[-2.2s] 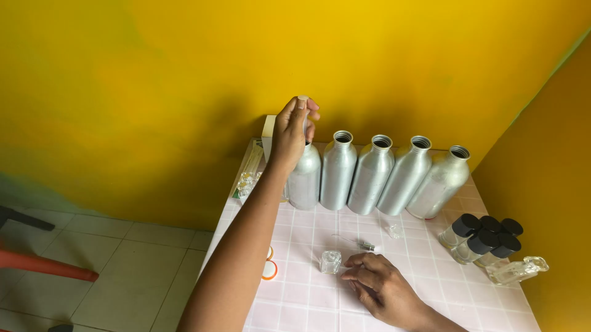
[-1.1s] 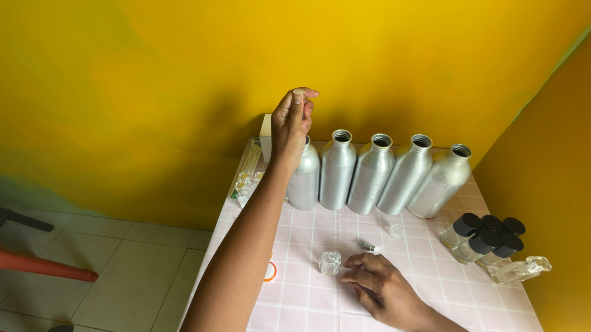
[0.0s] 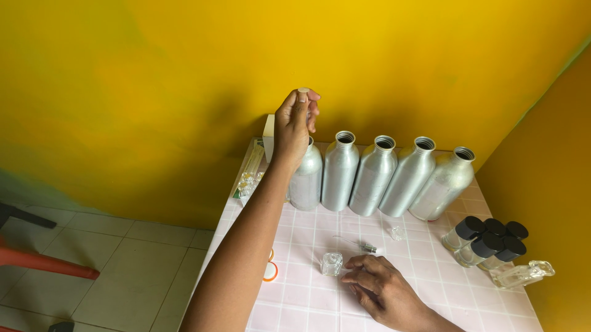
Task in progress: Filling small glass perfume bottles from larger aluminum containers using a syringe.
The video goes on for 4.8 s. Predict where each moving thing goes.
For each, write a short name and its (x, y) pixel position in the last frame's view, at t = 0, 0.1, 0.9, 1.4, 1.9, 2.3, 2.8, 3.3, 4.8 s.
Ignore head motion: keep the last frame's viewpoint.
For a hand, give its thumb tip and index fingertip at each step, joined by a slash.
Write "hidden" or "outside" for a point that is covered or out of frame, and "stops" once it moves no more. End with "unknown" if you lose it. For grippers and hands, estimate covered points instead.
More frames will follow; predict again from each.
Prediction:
clear plastic syringe: (307, 118) (307, 118) (302, 118) (304, 117) (304, 117) (304, 117) (301, 113) (303, 115) (360, 178)
left hand: (305, 94)/(319, 102) (307, 95)/(321, 97) (300, 94)/(312, 103) (303, 94)/(318, 95) (303, 94)/(317, 92) (302, 93)/(318, 89) (294, 85)/(314, 79) (303, 88)/(315, 94) (369, 142)/(406, 160)
right hand: (358, 292)/(343, 284) (359, 292)/(343, 283) (357, 292)/(343, 282) (356, 292)/(343, 283) (355, 291)/(341, 282) (355, 291)/(341, 282) (355, 291)/(342, 282) (354, 292)/(342, 283) (399, 254)/(390, 231)

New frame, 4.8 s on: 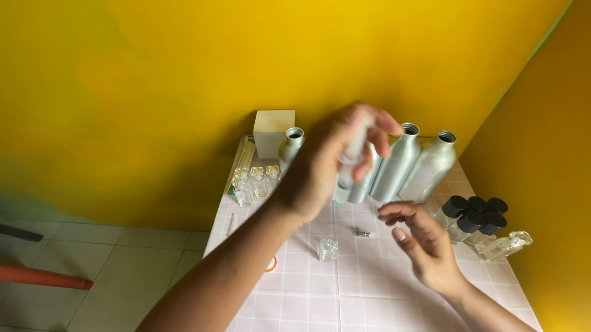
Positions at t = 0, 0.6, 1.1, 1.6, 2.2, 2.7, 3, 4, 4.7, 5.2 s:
clear plastic syringe: (353, 155) (340, 202) (324, 200) (315, 203) stops
small clear glass perfume bottle: (327, 249) (327, 249) (337, 243) stops
left hand: (360, 119)/(396, 137) (342, 173)/(378, 189) (316, 168)/(347, 176) (302, 177)/(330, 169) (299, 175)/(325, 159) (299, 177)/(320, 152) (300, 178)/(319, 150) (303, 179)/(318, 147) (302, 179)/(313, 144) (302, 180)/(311, 142)
right hand: (394, 233)/(384, 212) (344, 262)/(343, 228) (341, 259)/(337, 236) (349, 262)/(333, 229) (345, 258)/(334, 230) (340, 258)/(335, 229) (346, 260)/(337, 230) (361, 263)/(337, 224) (345, 258)/(336, 225) (352, 260)/(337, 222)

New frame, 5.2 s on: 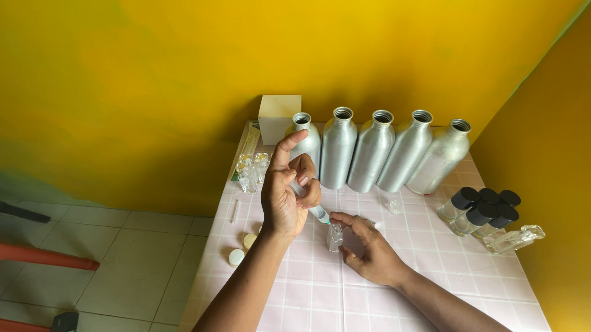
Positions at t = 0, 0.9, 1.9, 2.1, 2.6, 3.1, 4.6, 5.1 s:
clear plastic syringe: (307, 198) (311, 201) (309, 201) (311, 201) (309, 200) (309, 200) (299, 191) (401, 251)
left hand: (294, 173)/(304, 133) (301, 180)/(306, 132) (301, 179)/(303, 130) (300, 177)/(301, 130) (299, 176)/(300, 130) (298, 176)/(296, 129) (249, 186)/(253, 121) (414, 266)/(440, 221)
right hand: (347, 254)/(332, 215) (333, 255)/(331, 220) (346, 255)/(332, 215) (338, 254)/(332, 215) (339, 252)/(332, 212) (341, 245)/(335, 209) (378, 216)/(376, 193) (412, 273)/(389, 240)

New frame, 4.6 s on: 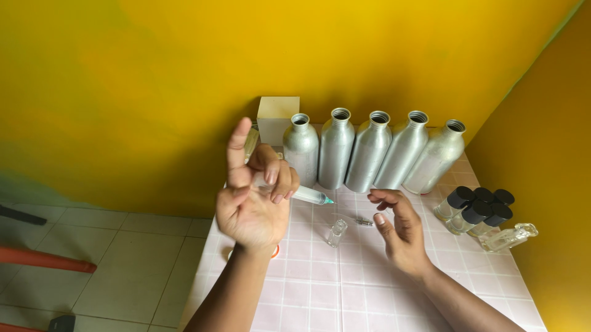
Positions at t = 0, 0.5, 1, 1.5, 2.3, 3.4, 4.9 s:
clear plastic syringe: (294, 191) (395, 249) (483, 190) (511, 74) (464, 112) (466, 109) (464, 107)
left hand: (245, 187)/(248, 122) (405, 263)/(431, 218) (368, 240)/(369, 197) (343, 257)/(347, 213) (345, 255)/(350, 214) stops
right hand: (373, 216)/(371, 193) (406, 271)/(383, 238) (515, 179)/(474, 159) (543, 46)/(526, 31) (467, 92)/(456, 86) (474, 84)/(461, 80) (473, 84)/(459, 85)

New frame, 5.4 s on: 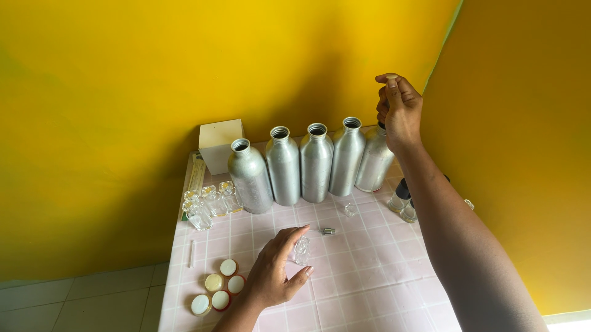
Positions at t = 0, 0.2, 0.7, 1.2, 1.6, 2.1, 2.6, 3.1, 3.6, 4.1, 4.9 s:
right hand: (390, 81)/(379, 83) (391, 79)/(378, 81) (394, 79)/(381, 77) (398, 74)/(394, 75) (384, 93)/(372, 98) (387, 84)/(376, 90) (389, 81)/(376, 84) (389, 79)/(375, 80) (405, 83)/(381, 79) (400, 73)/(397, 72) (387, 83)/(374, 87)

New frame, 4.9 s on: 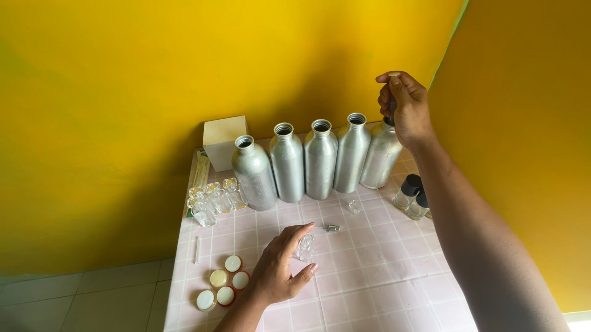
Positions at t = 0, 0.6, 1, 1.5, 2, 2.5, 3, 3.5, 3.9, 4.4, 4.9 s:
clear plastic syringe: (392, 100) (396, 96) (396, 95) (410, 86) (440, 98) (352, 185) stops
right hand: (393, 77)/(380, 82) (399, 71)/(386, 79) (401, 69)/(385, 71) (416, 70)/(404, 53) (517, 59)/(439, 51) (394, 136)/(360, 184) (395, 142)/(358, 178) (390, 143)/(358, 177) (389, 144)/(358, 177) (387, 146)/(358, 178) (386, 149)/(359, 178)

